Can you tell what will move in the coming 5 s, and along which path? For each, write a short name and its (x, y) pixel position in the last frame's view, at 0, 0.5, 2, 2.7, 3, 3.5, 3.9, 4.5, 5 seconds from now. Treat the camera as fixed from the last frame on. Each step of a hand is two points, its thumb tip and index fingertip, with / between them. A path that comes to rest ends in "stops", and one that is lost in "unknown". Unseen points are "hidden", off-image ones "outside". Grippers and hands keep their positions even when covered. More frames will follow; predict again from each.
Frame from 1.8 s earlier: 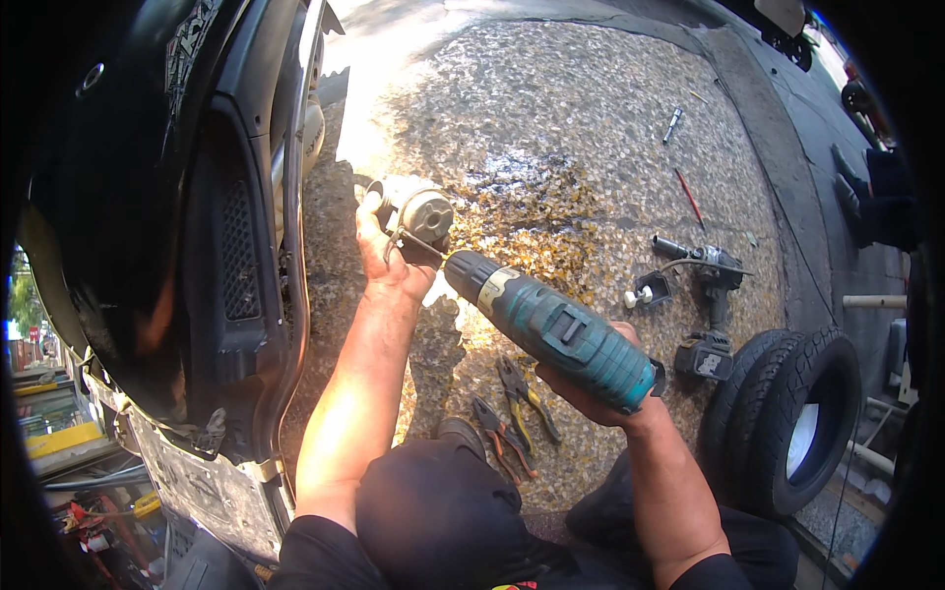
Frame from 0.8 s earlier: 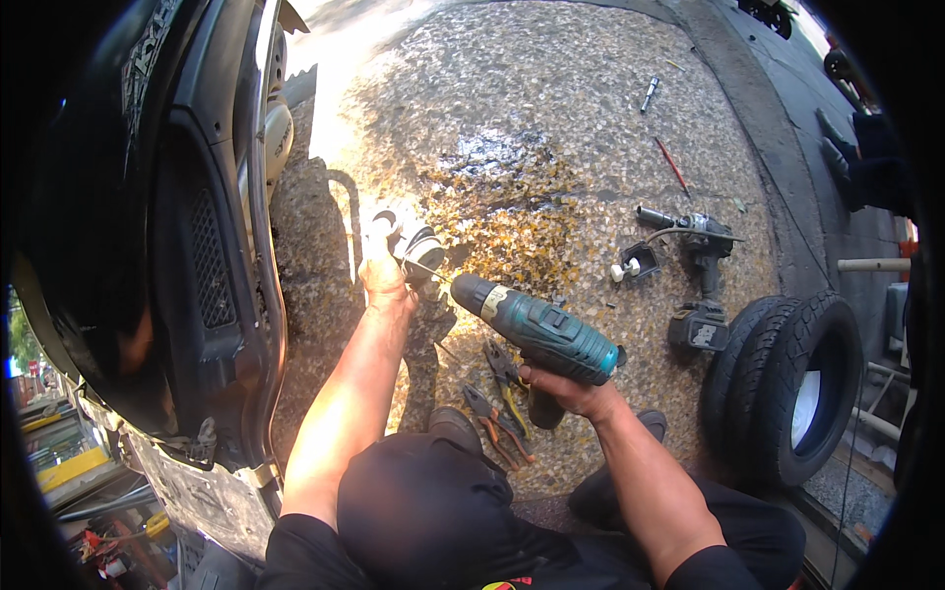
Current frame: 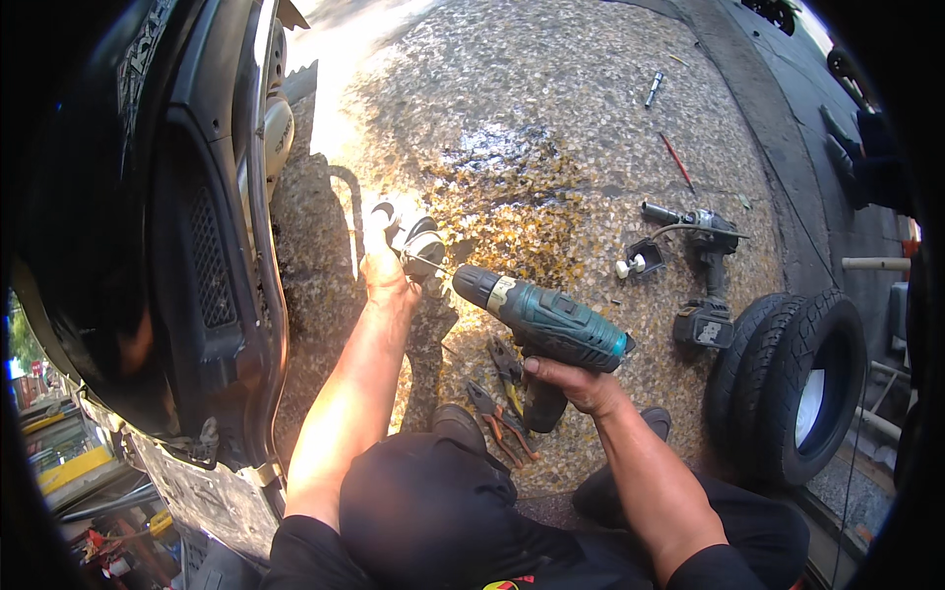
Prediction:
metal carburetor body: (403, 230) (402, 228) (391, 232) (405, 216) (404, 221) (405, 212) (406, 208) (401, 206) (363, 208)
teal cordless drill: (555, 323) (556, 321) (567, 343) (590, 348) stops
round metal carburetor cap: (425, 248) (424, 245) hidden hidden hidden (554, 310) stops
carburetor slide with diaphragm and needle: hidden hidden (408, 243) (431, 230) (427, 230) (430, 226) (432, 224) (442, 231) (560, 234)
left hand: (377, 209)/(399, 200) (373, 208)/(396, 200) (368, 213)/(386, 216) (378, 206)/(408, 200) (370, 208)/(408, 202) (371, 204)/(410, 193) (373, 202)/(412, 191) (361, 200)/(397, 187) (332, 200)/(361, 190)
right hand: (526, 368)/(521, 331) (527, 364)/(522, 330) (558, 377)/(542, 365) (483, 308)/(497, 305) (507, 312)/(515, 305) (436, 233)/(437, 227) (437, 225)/(435, 228) (446, 244)/(445, 252) (584, 256)/(583, 257)

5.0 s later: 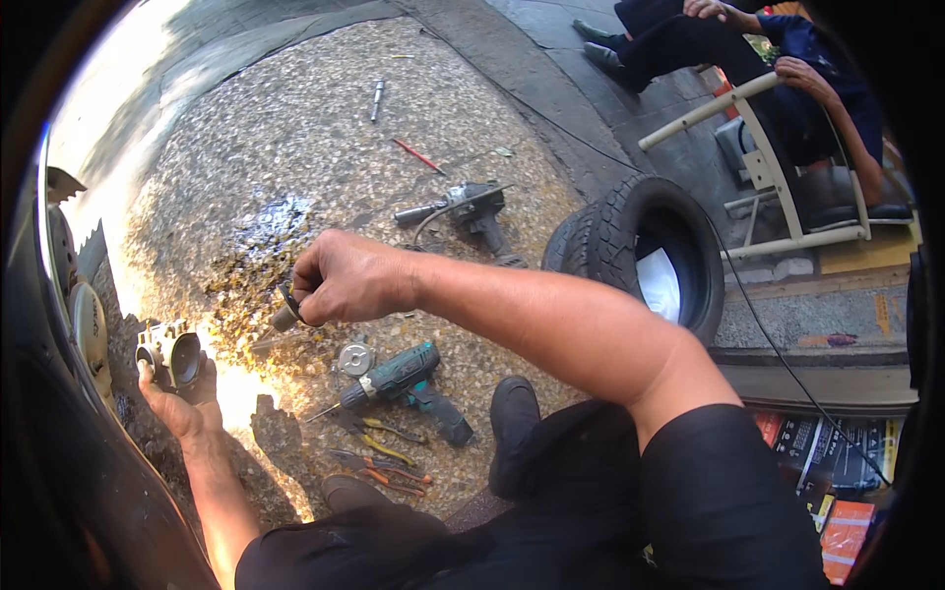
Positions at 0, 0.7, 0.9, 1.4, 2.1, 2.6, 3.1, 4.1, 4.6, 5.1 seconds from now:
metal carburetor body: (168, 357) (180, 366) (181, 367) (186, 369) (185, 364) (192, 370) (193, 371) (204, 378) stops
carburetor slide with diaphragm and needle: (288, 310) (696, 298) (694, 322) (682, 357) (681, 357) (684, 362) (677, 367) hidden hidden hidden
left hand: (144, 364)/(161, 342) (154, 362)/(169, 351) (155, 359)/(170, 349) (158, 355)/(174, 346) (158, 355)/(176, 347) (161, 356)/(179, 345) (162, 356)/(180, 344) (165, 385)/(210, 357) (169, 383)/(209, 357) (174, 376)/(201, 366)
right hand: (315, 316)/(318, 315) (704, 298)/(709, 302) (705, 325)/(708, 324) (695, 358)/(695, 359) (698, 353)/(694, 366) (708, 359)/(703, 375) (706, 358)/(691, 377) (584, 379)/(583, 398) (569, 384)/(575, 401) (544, 356)/(557, 363)

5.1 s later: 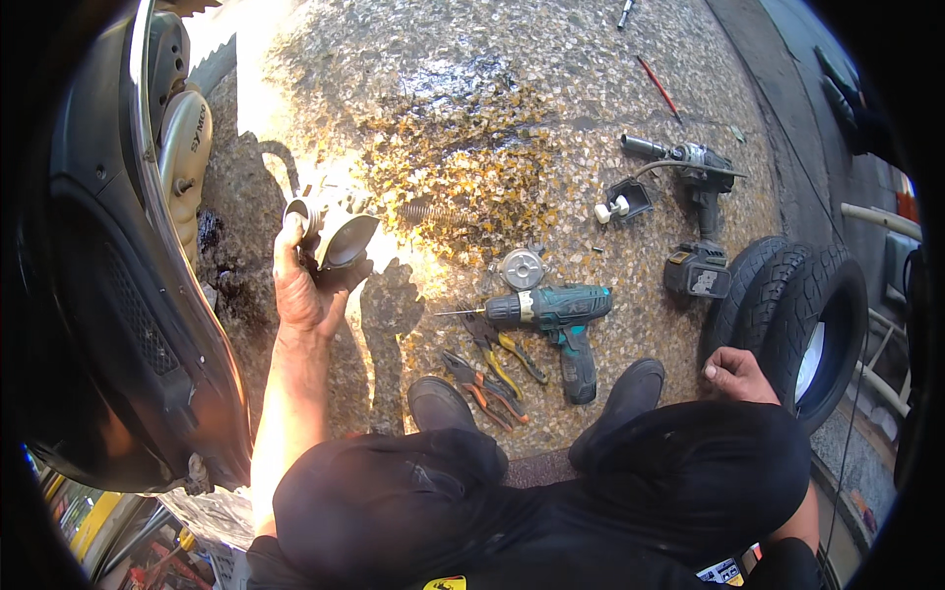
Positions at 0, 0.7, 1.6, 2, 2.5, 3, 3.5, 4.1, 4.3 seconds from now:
metal carburetor body: (328, 236) (347, 234) (322, 235) (326, 235) (332, 233) (345, 240) (338, 258) (351, 265) (366, 267)
yellow-handled pliers: (499, 347) (485, 344) (442, 242) (433, 237) (435, 235) (444, 241) (440, 256) (496, 357) (496, 357)
small brass carburetor jet: hidden hidden (352, 190) (354, 192) (356, 193) (370, 202) (364, 222) (381, 229) (410, 221)
left hand: (290, 218)/(329, 211) (350, 261)/(326, 188) (350, 257)/(276, 186) (347, 253)/(286, 183) (350, 250)/(301, 182) (359, 257)/(318, 188) (356, 289)/(312, 205) (371, 294)/(327, 206) (380, 297)/(346, 201)
right hand: (705, 369)/(708, 380) (510, 368)/(511, 346) (482, 296)/(459, 256) (470, 296)/(452, 260) (465, 284)/(475, 263) (489, 290)/(483, 256) (490, 301)/(469, 255) (454, 306)/(463, 314) (412, 210)/(429, 254)

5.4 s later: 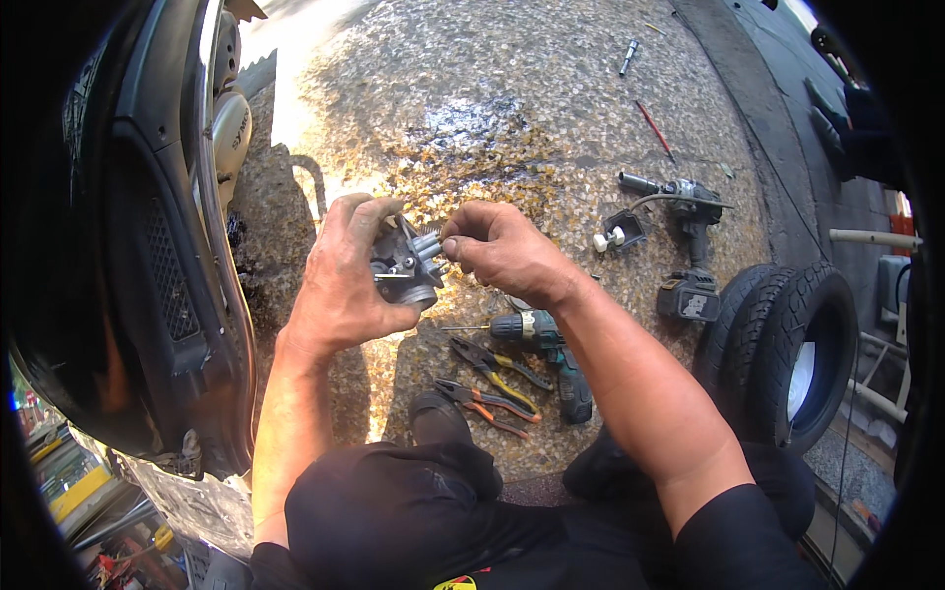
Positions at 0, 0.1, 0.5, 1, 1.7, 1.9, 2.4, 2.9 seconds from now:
metal carburetor body: (405, 264) (405, 263) (406, 265) (413, 273) (404, 271) (403, 273) (404, 277) (383, 294)
small brass carburetor jet: (443, 239) (442, 237) (443, 239) (449, 249) (507, 249) (541, 256) (534, 261) (546, 270)
left hand: (407, 295)/(397, 203) (406, 295)/(396, 203) (407, 295)/(400, 204) (415, 302)/(407, 214) (417, 302)/(396, 214) (413, 306)/(390, 222) (393, 311)/(393, 221) (338, 333)/(397, 221)
right hand: (441, 236)/(446, 251) (442, 245)/(447, 256) (445, 245)/(451, 256) (445, 247)/(451, 255) (513, 245)/(517, 246) (546, 256)/(548, 251) (545, 263)/(542, 258) (553, 274)/(553, 267)

